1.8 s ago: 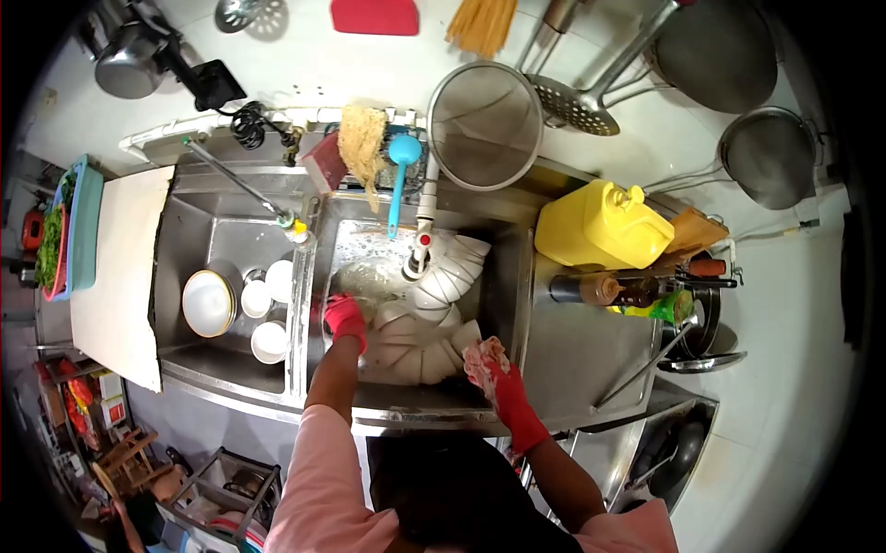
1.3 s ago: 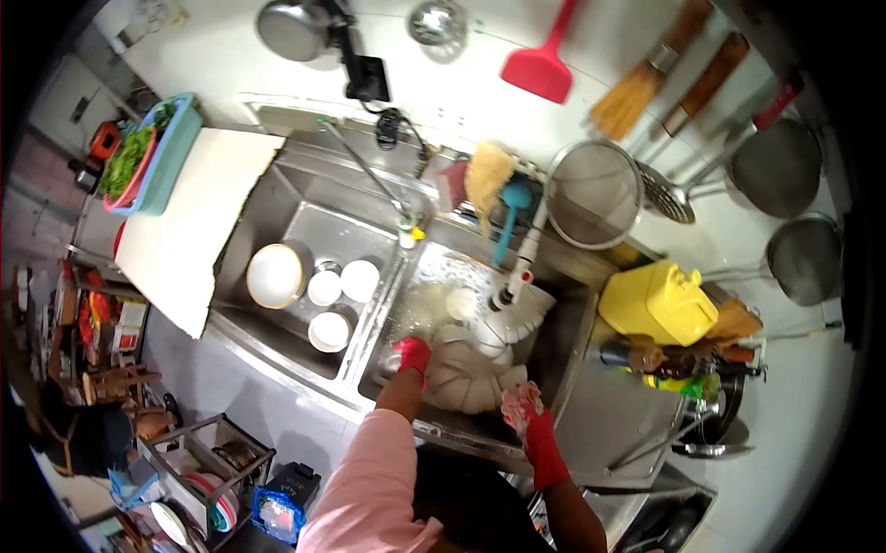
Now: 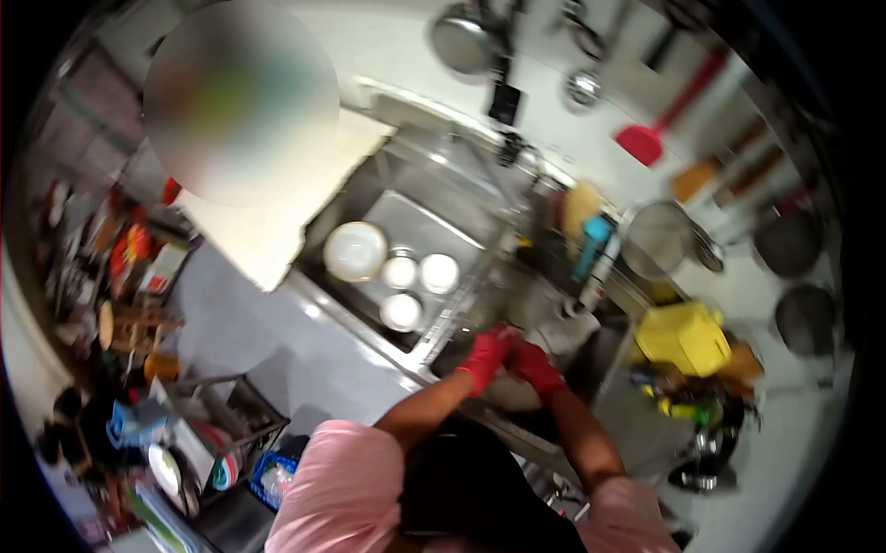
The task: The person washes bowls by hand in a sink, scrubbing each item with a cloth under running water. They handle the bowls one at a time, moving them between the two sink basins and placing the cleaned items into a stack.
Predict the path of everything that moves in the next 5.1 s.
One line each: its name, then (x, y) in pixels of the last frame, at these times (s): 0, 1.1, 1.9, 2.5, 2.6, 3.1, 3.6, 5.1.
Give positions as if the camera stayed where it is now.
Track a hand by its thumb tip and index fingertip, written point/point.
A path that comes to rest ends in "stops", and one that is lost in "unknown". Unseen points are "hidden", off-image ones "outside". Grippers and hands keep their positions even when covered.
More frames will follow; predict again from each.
pink dishcloth: (509, 340) (526, 341) (532, 372) (525, 374) (525, 376) (530, 336) (528, 363) (546, 374)
small white bowl: (501, 357) (512, 363) (532, 342) (528, 344) (524, 345) (519, 350) (516, 336) (402, 272)
left hand: (515, 333)/(512, 330) (518, 339)/(521, 329) (524, 339)/(540, 321) (520, 342)/(525, 325) (515, 344)/(514, 323) (528, 354)/(529, 348) (516, 339)/(526, 344) (398, 272)/(402, 275)
right hand: (509, 359)/(514, 355) (524, 354)/(521, 331) (524, 367)/(520, 362) (529, 361)/(531, 351) (522, 362)/(525, 351) (534, 339)/(539, 326) (540, 336)/(527, 331) (555, 365)/(549, 362)

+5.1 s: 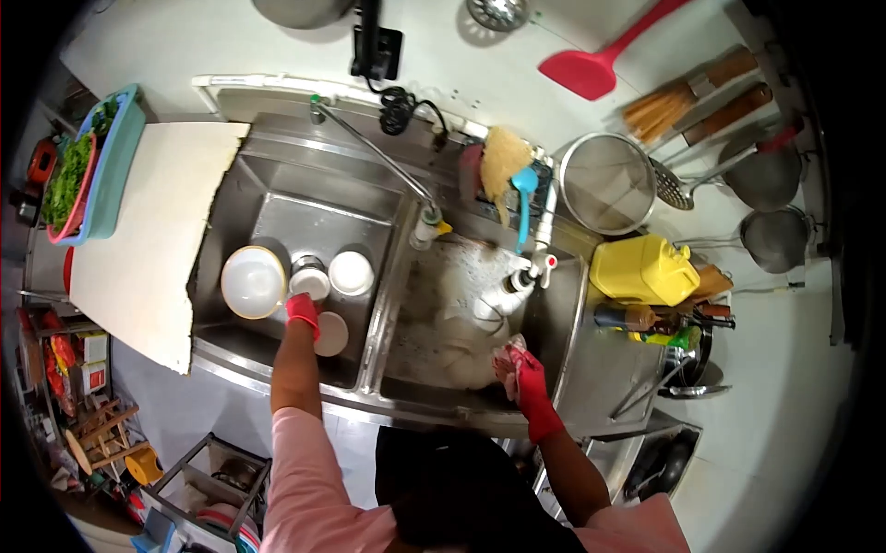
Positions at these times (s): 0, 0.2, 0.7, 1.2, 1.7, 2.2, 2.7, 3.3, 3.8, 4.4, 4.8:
pink dishcloth: (509, 362) (517, 354) (544, 367) (547, 361) (481, 332) (470, 343) (470, 340) (483, 344) (506, 335) (506, 354) (502, 366)
small white bowl: hidden hidden hidden (465, 279) (487, 353) (478, 363) (470, 360) (478, 374) (484, 355) (480, 346) (479, 356)
left hand: (305, 290)/(311, 291) (306, 278)/(295, 275) (453, 312)/(452, 300) (448, 282)/(462, 255) (489, 333)/(480, 326) (470, 330)/(474, 330) (477, 333)/(471, 323) (479, 347)/(479, 336) (465, 344)/(473, 328) (461, 346)/(460, 318) (463, 353)/(475, 327)
right hand: (517, 351)/(508, 346) (523, 344)/(517, 337) (551, 356)/(542, 354) (554, 355)/(544, 345) (482, 332)/(484, 330) (469, 371)/(471, 366) (473, 368)/(474, 363) (485, 353)/(479, 336) (499, 353)/(490, 325) (496, 357)/(496, 323) (495, 363)/(486, 332)

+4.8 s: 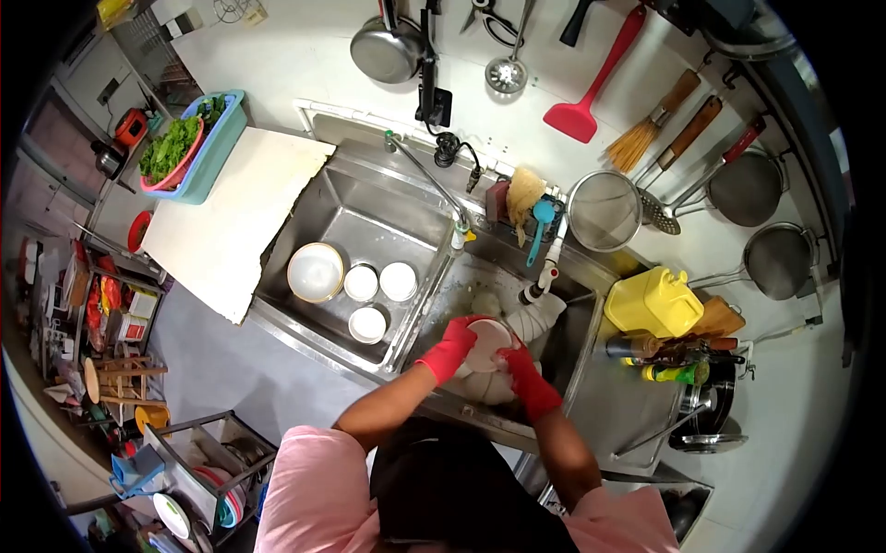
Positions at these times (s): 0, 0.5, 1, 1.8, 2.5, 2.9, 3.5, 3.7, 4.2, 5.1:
pink dishcloth: (505, 359) (495, 359) (486, 355) (515, 362) (542, 389) (550, 388) (537, 370) (526, 344) (481, 338) (491, 326)
small white bowl: (486, 344) (481, 334) (468, 319) (360, 281) stops
small white bowl: hidden hidden hidden hidden hidden hidden (471, 311) (476, 341) (486, 360) (485, 364)
left hand: (472, 338)/(486, 319) (471, 341)/(466, 316) (456, 313)/(451, 299) (354, 285)/(361, 288) (487, 346)/(479, 326) (472, 353)/(467, 330) (468, 310)/(467, 287) (468, 334)/(461, 322) (488, 329)/(490, 334) (480, 343)/(482, 335)
right hand: (499, 354)/(497, 330) (489, 347)/(502, 321) (479, 351)/(486, 328) (510, 369)/(515, 346) (537, 394)/(545, 376) (547, 393)/(552, 374) (530, 374)/(539, 359) (520, 350)/(529, 335) (475, 351)/(474, 349) (490, 334)/(489, 319)

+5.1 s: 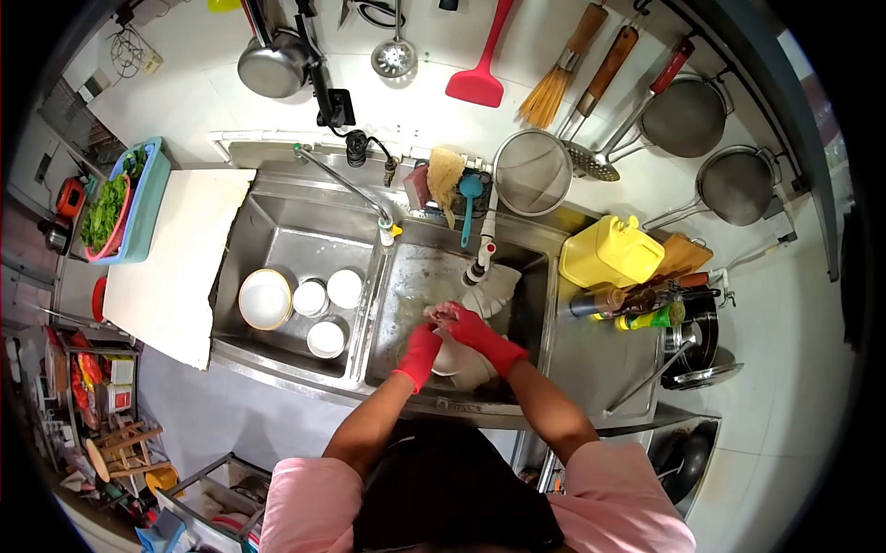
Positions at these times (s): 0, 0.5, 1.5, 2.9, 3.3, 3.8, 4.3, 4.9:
pink dishcloth: (442, 315) (463, 348) (464, 332) (447, 351) (428, 312) (471, 345) (488, 344) (506, 347)
small white bowl: (447, 353) (442, 335) (442, 323) (422, 327) (359, 297) (308, 293) stops
left hand: (437, 333)/(438, 324) (427, 335)/(422, 322) (427, 324)/(437, 296) (411, 315)/(399, 310) (341, 295)/(334, 283) (307, 302)/(300, 298) (420, 324)/(418, 319) (409, 319)/(411, 298)
right hand: (442, 323)/(438, 308) (453, 342)/(466, 315) (455, 332)/(453, 301) (440, 327)/(438, 319) (441, 295)/(424, 292) (474, 350)/(475, 334) (492, 338)/(490, 329) (510, 340)/(500, 335)

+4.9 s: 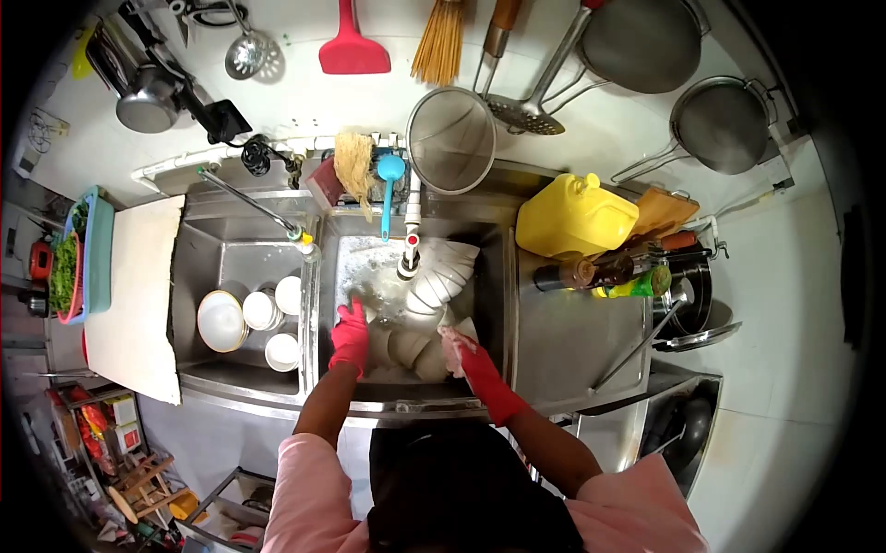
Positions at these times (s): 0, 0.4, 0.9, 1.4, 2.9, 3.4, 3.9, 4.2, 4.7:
pink dishcloth: (454, 347) (395, 317) (385, 332) (403, 328) (407, 334) (398, 336) (386, 331) (382, 329) (353, 348)
small white bowl: (360, 307) (390, 319) (399, 343) (390, 336) (382, 328) (377, 327) (374, 336) (377, 337) (327, 317)
left hand: (354, 321)/(354, 299) (383, 313)/(381, 304) (382, 323)/(384, 328) (370, 325)/(372, 325) (364, 341)/(358, 314) (353, 344)/(352, 316) (368, 341)/(370, 333) (370, 341)/(384, 336) (307, 321)/(299, 319)
right hand: (456, 340)/(447, 334) (398, 324)/(398, 310) (386, 350)/(395, 346) (387, 335)/(396, 335) (387, 334)/(391, 319) (387, 343)/(387, 329) (382, 333)/(381, 314) (374, 316)/(361, 313) (345, 337)/(344, 325)

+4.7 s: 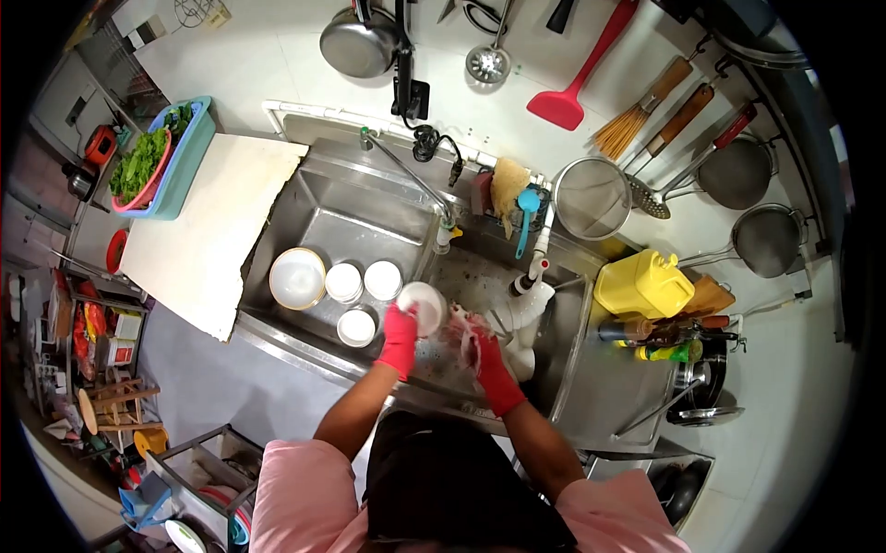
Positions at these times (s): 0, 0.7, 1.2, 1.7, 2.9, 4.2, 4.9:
pink dishcloth: (467, 337) (518, 358) (545, 371) (539, 359) (521, 376) (486, 342) (488, 318)
small white bowl: (421, 308) (344, 281) stops
small white bowl: hidden hidden hidden (464, 296) (439, 340) (477, 306) (475, 331)
left hand: (412, 304)/(400, 301) (378, 296)/(371, 277) (443, 322)/(442, 318) (459, 299)/(454, 291) (449, 338)/(428, 332) (477, 301)/(473, 283) (474, 317)/(472, 312)
right hand: (465, 325)/(463, 316) (520, 346)/(517, 345) (552, 360)/(543, 355) (536, 354)/(535, 342) (528, 375)/(530, 367) (489, 350)/(478, 333) (476, 324)/(485, 316)

